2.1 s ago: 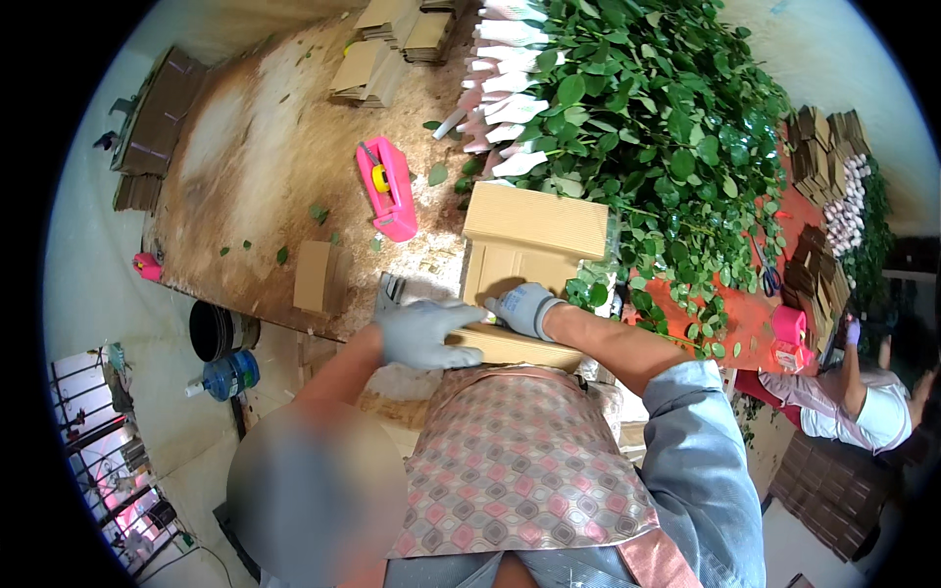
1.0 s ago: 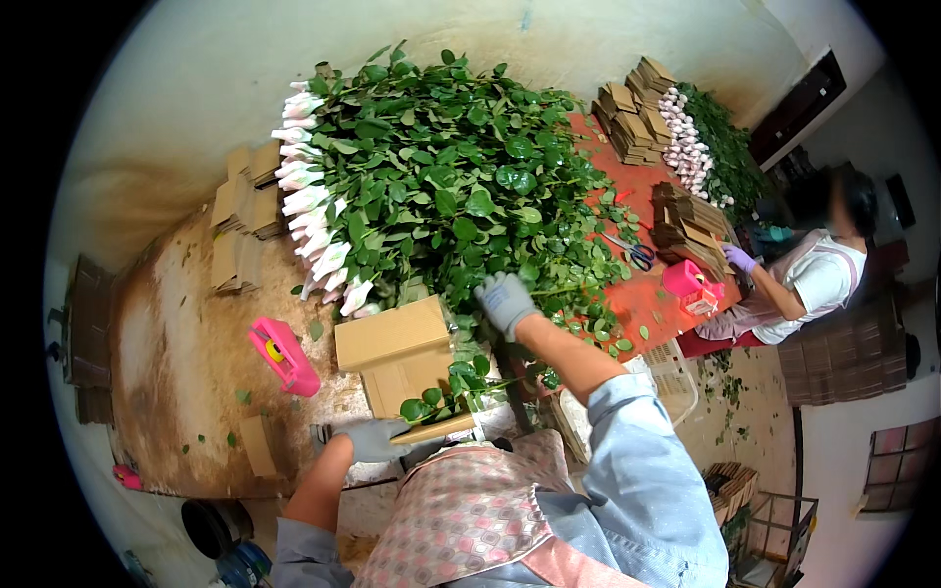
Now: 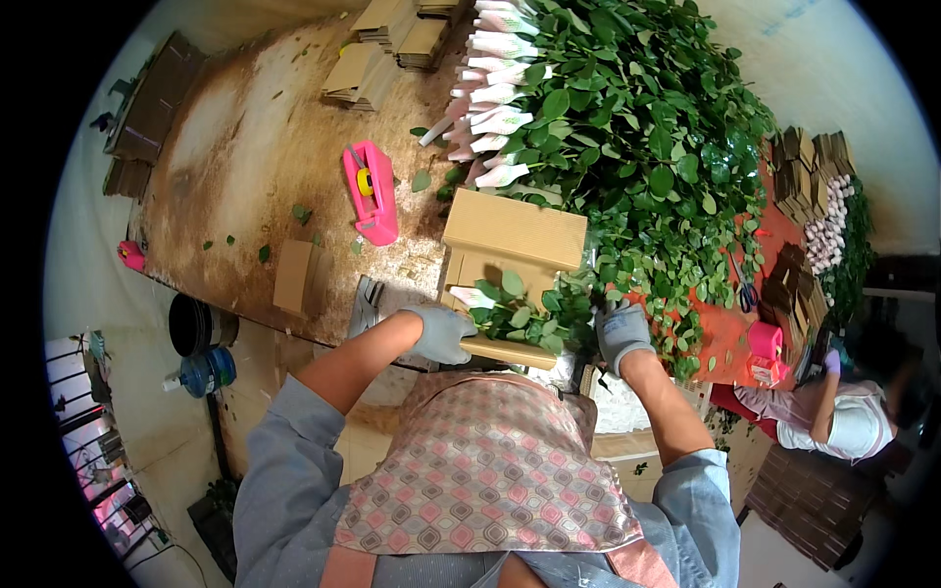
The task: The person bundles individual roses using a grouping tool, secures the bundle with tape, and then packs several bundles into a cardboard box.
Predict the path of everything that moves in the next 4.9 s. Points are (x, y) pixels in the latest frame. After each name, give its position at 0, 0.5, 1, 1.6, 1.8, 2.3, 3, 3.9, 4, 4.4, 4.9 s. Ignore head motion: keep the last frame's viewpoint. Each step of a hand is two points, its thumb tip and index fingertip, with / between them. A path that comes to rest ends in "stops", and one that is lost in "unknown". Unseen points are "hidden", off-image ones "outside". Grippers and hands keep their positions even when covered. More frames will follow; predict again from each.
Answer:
pink rose with leafy stem: (537, 312) (532, 313) (530, 317) (514, 312) (523, 307) (515, 318) stops
pink rose with leafy stem: hidden hidden hidden hidden hidden hidden (668, 238) (532, 302) (530, 298) (519, 292) (521, 302)
white mesh bud sleeve: (470, 297) (464, 295) (466, 305) (358, 332) (317, 342) stops
right hand: (600, 327)/(600, 319) (482, 305)/(474, 289) (483, 307)/(470, 290) (477, 315)/(474, 307) (477, 312)/(473, 304) (577, 243)/(578, 226) (682, 264)/(686, 250) (584, 316)/(586, 305) (583, 316)/(585, 309) (552, 311)/(555, 307) (477, 296)/(474, 286)

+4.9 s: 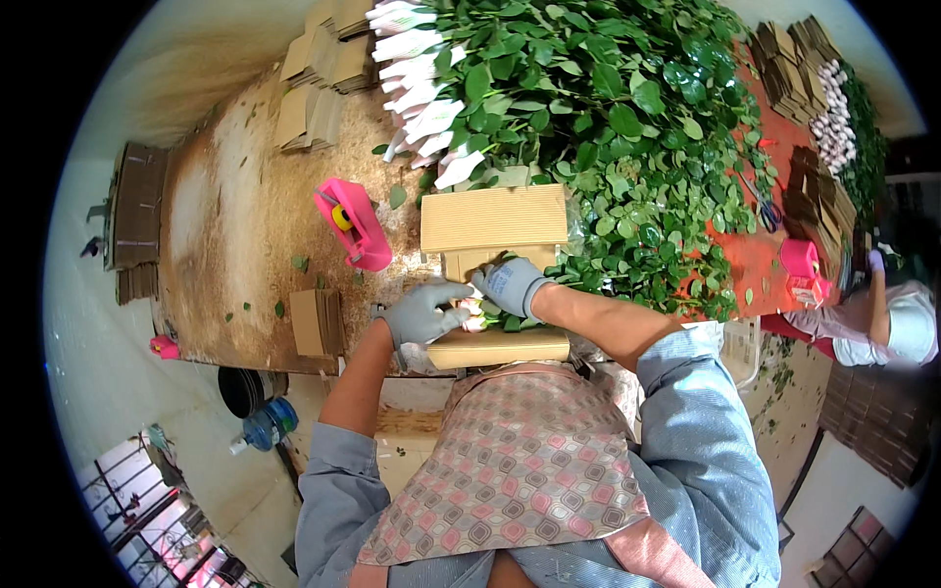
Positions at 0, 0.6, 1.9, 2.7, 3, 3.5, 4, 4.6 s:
pink rose with leafy stem: hidden hidden (554, 139) (852, 46) (553, 261) (533, 264) stops
white mesh bud sleeve: (470, 293) (443, 287) hidden (349, 335) stops
white mesh bud sleeve: hidden hidden (464, 164) hidden (469, 282) (468, 271) (465, 271) hidden
left hand: (467, 318)/(471, 297) (414, 290)/(415, 291) (473, 316)/(477, 297) (470, 317)/(472, 305) (480, 312)/(485, 296) (475, 322)/(482, 304) (457, 277)/(453, 268) (416, 296)/(415, 287)
right hand: (487, 290)/(482, 279) (496, 282)/(484, 273) (536, 146)/(532, 129) unknown

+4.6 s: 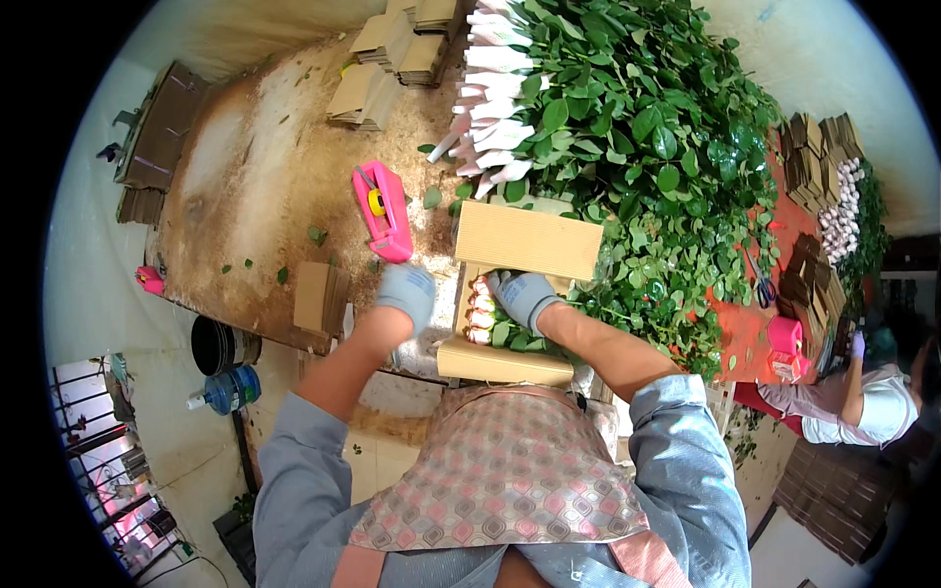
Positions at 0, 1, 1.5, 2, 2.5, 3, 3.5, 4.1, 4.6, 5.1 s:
pink rose with leafy stem: hidden (588, 171) (651, 178) (592, 33) (802, 11) (821, 38) hidden hidden (546, 291) (533, 296)
pink rose with leafy stem: hidden hidden hidden outside (628, 31) (661, 19) hidden hidden hidden hidden
white mesh bud sleeve: hidden (498, 177) (546, 202) (441, 23) outside hidden hidden hidden (481, 284) (477, 280)
left hand: (422, 301)/(422, 293) (467, 327)/(476, 310) (472, 327)/(477, 309) (470, 327)/(474, 310) (480, 313)/(484, 307) (489, 318)/(494, 311) (486, 327)/(484, 315) (475, 333)/(484, 310) (480, 338)/(491, 306) (475, 332)/(487, 306)
right hand: (499, 293)/(493, 277) (591, 173)/(590, 167) (691, 186)/(689, 174) (673, 25)/outside (778, 18)/(764, 20) (791, 2)/(775, 5) unknown

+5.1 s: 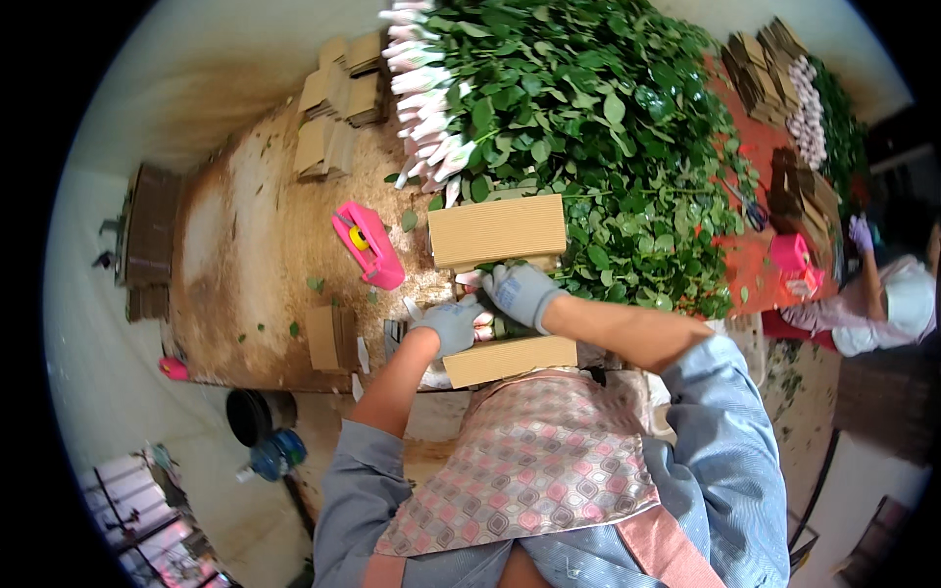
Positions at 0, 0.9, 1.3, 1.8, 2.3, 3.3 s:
pink rose with leafy stem: hidden hidden hidden hidden (576, 187) (540, 55)
white mesh bud sleeve: (468, 278) (467, 274) (448, 272) (420, 268) stops
left hand: (483, 330)/(490, 305) (446, 289)/(449, 281) (467, 313)/(469, 296) (477, 314)/(488, 285) (476, 329)/(475, 291) (500, 364)/(498, 338)
right hand: (499, 293)/(501, 284) (499, 278)/(496, 267) (503, 280)/(492, 265) (503, 289)/(497, 276) (594, 210)/(589, 193) (550, 108)/(527, 77)

